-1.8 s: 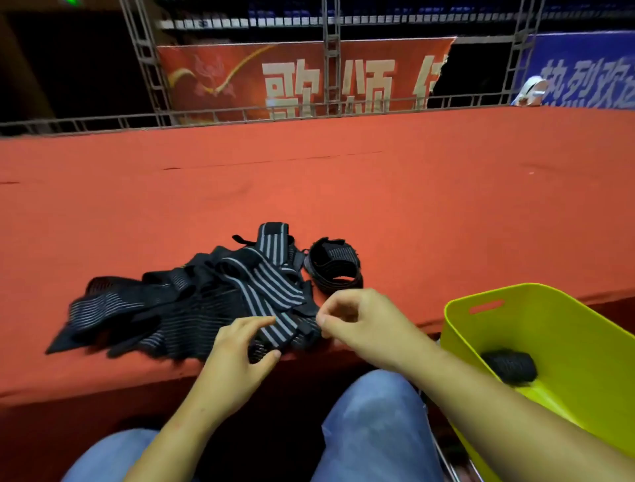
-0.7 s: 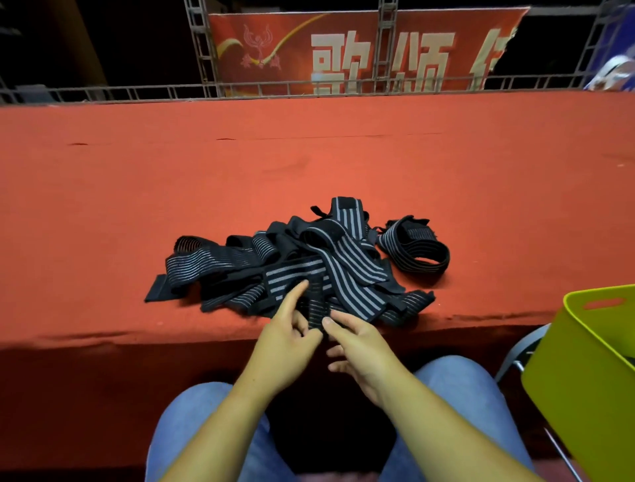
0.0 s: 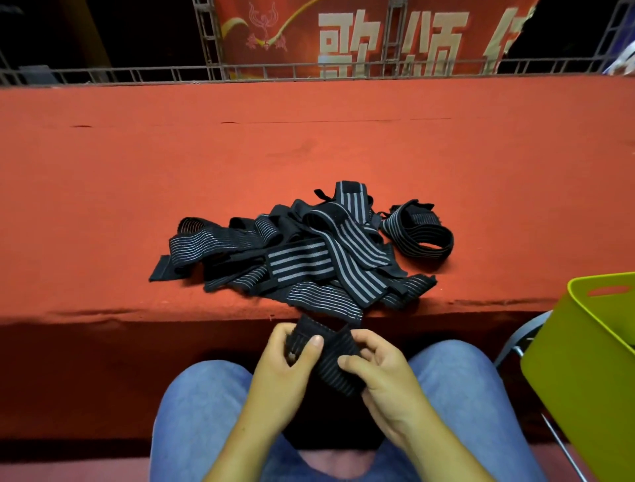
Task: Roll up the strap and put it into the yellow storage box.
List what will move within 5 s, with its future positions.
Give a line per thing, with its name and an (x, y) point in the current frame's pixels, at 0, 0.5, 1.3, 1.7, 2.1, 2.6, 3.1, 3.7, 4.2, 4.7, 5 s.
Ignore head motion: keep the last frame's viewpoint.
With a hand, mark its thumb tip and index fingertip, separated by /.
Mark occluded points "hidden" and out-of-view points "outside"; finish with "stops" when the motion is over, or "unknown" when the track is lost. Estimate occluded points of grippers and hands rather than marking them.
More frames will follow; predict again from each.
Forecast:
black pinstriped strap: (325, 353) (325, 353) (306, 369) (336, 367) (356, 348) (370, 355) (363, 369) (375, 368) (368, 374) (363, 365) (356, 360)
black pinstriped strap: (410, 289) (410, 289) (410, 289) (408, 307) (413, 314) (422, 303) (416, 303) (429, 300) (452, 302) (430, 303) (442, 293)
left hand: (321, 339)/(317, 333) (310, 332)/(306, 341) (279, 314)/(288, 308) (322, 323)/(330, 318) (350, 331)/(358, 327) (362, 335)/(356, 336) (381, 316)/(390, 271) (395, 311)/(421, 264) (388, 295)/(385, 258) (381, 290)/(378, 260) (368, 279)/(371, 281)
right hand: (334, 364)/(335, 343) (355, 356)/(359, 352) (417, 314)/(420, 299) (397, 310)/(403, 302) (419, 328)/(410, 323) (431, 312)/(434, 312) (423, 316)/(410, 306) (421, 319)/(413, 301) (469, 319)/(471, 302) (419, 301)/(416, 301) (452, 305)/(446, 299)

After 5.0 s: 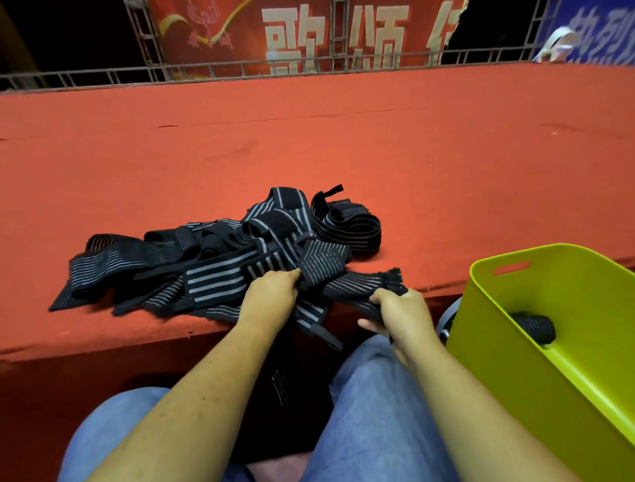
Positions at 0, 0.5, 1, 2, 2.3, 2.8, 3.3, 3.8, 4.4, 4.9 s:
black pinstriped strap: (283, 368) (273, 351) (259, 344) (161, 407) (164, 407) (199, 393) (202, 346) (229, 340) (242, 363) (250, 363)
black pinstriped strap: (365, 288) (428, 267) (343, 327) (234, 361) (207, 350) (271, 350) (218, 408) (240, 378) (247, 374) (253, 370)
left hand: (292, 282)/(297, 283) (255, 280)/(274, 273) (258, 276)/(269, 274) (184, 323)/(201, 320) (220, 334)/(219, 337) (207, 306)/(215, 332) (176, 286)/(172, 332) (208, 323)/(217, 329) (212, 321)/(229, 316) (223, 325)/(239, 319)
right hand: (372, 300)/(364, 295) (430, 268)/(421, 253) (335, 301)/(325, 299) (261, 379)/(262, 353) (255, 357)/(266, 312) (281, 317)/(273, 319) (225, 383)/(214, 375) (249, 368)/(241, 373) (263, 331)/(256, 331) (269, 331)/(257, 333)

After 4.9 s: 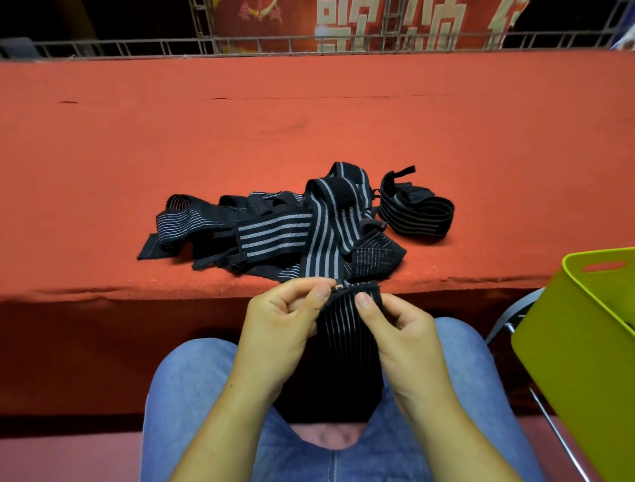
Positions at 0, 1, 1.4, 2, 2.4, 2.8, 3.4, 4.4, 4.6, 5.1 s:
left hand: (329, 284)/(337, 281) (329, 301)/(336, 286) (330, 299)/(336, 287) (332, 316)/(330, 282) (325, 311)/(334, 292) (326, 326)/(335, 297) (328, 315)/(334, 290) (332, 319)/(337, 291) (329, 321)/(338, 295) (339, 333)/(334, 295)
right hand: (361, 296)/(348, 297) (367, 296)/(360, 285) (358, 312)/(349, 295) (363, 308)/(354, 297) (366, 301)/(346, 304) (364, 309)/(359, 289) (362, 307)/(347, 303) (358, 316)/(352, 289) (356, 300)/(339, 300) (355, 313)/(357, 288)

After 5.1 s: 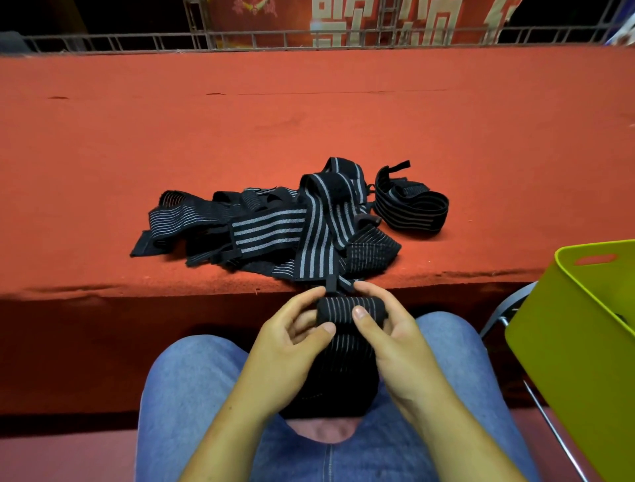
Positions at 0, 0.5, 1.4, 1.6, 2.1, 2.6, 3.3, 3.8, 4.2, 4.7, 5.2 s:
black pinstriped strap: (347, 316) (341, 318) (345, 318) (342, 315) (346, 320) (345, 319) (363, 309) (374, 304) (377, 304) (365, 299) (386, 305)
black pinstriped strap: (347, 318) (341, 320) (345, 320) (342, 318) (346, 322) (345, 321) (363, 309) (374, 304) (377, 304) (365, 299) (386, 305)
left hand: (334, 327)/(329, 290) (322, 325)/(326, 292) (327, 325)/(328, 294) (324, 324)/(327, 290) (324, 338)/(334, 305) (329, 328)/(327, 293) (339, 340)/(335, 326) (336, 343)/(334, 340) (334, 347)/(335, 344) (350, 345)/(359, 317) (357, 382)/(371, 364)
right hand: (350, 308)/(351, 283) (349, 314)/(337, 305) (349, 325)/(347, 289) (346, 325)/(344, 295) (345, 318)/(344, 296) (345, 330)/(345, 287) (369, 304)/(368, 295) (382, 297)/(381, 286) (389, 292)/(383, 282) (370, 296)/(371, 284) (403, 285)/(400, 276)

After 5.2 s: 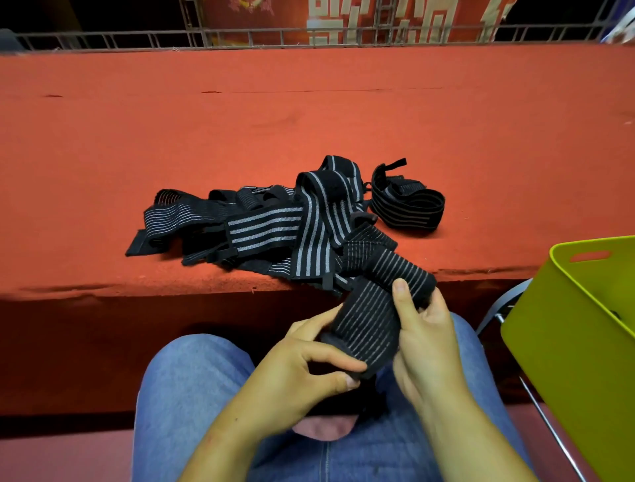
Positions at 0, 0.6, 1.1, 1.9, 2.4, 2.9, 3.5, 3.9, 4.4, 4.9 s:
black pinstriped strap: (382, 303) (357, 301) (344, 303) (344, 314) (335, 315) (340, 317) (340, 316) (354, 304) (437, 263) (581, 250)
black pinstriped strap: (382, 303) (357, 301) (344, 303) (344, 314) (335, 315) (340, 317) (340, 316) (354, 304) (437, 263) (581, 250)
left hand: (354, 380)/(367, 362) (327, 321)/(318, 309) (323, 298)/(330, 278) (326, 327)/(325, 282) (328, 319)/(328, 291) (332, 320)/(333, 297) (334, 328)/(331, 295) (346, 318)/(346, 292) (421, 280)/(422, 250) (531, 279)/(527, 238)
right hand: (399, 283)/(397, 274) (362, 300)/(362, 284) (348, 320)/(347, 272) (349, 309)/(342, 293) (349, 310)/(336, 291) (346, 313)/(342, 296) (343, 321)/(343, 292) (356, 317)/(354, 284) (424, 282)/(415, 250) (542, 273)/(532, 253)

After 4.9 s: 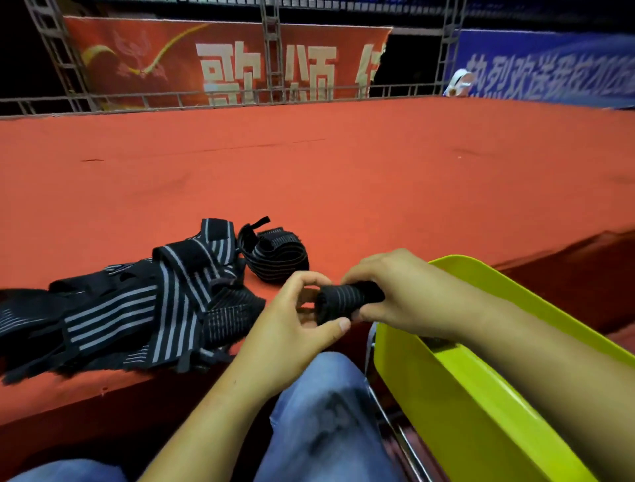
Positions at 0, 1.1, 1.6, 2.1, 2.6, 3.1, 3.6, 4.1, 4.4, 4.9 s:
black pinstriped strap: (347, 300) hidden (416, 331) (440, 334) hidden hidden hidden hidden hidden hidden
black pinstriped strap: (347, 300) hidden (416, 331) (440, 334) hidden hidden hidden hidden hidden hidden
black pinstriped strap: (231, 318) (231, 318) (231, 318) (231, 318) (231, 318) (233, 326) (242, 345) (238, 349) (242, 343) (237, 337)
left hand: (343, 324)/(332, 288) (407, 354)/(413, 308) (410, 362)/(415, 306) (347, 344)/(359, 301) (229, 349)/(236, 319) (180, 375)/(179, 340) (214, 370)/(208, 334) (197, 326)/(205, 338) (188, 324)/(206, 335) (180, 332)/(200, 345)
right hand: (353, 315)/(345, 298) (404, 346)/(399, 343) (412, 346)/(399, 328) (416, 263)/(418, 269) (246, 318)/(247, 324) (235, 349)/(237, 322) (255, 362)/(251, 353) (261, 366)/(243, 365) (277, 366)/(258, 362) (276, 370)/(253, 364)

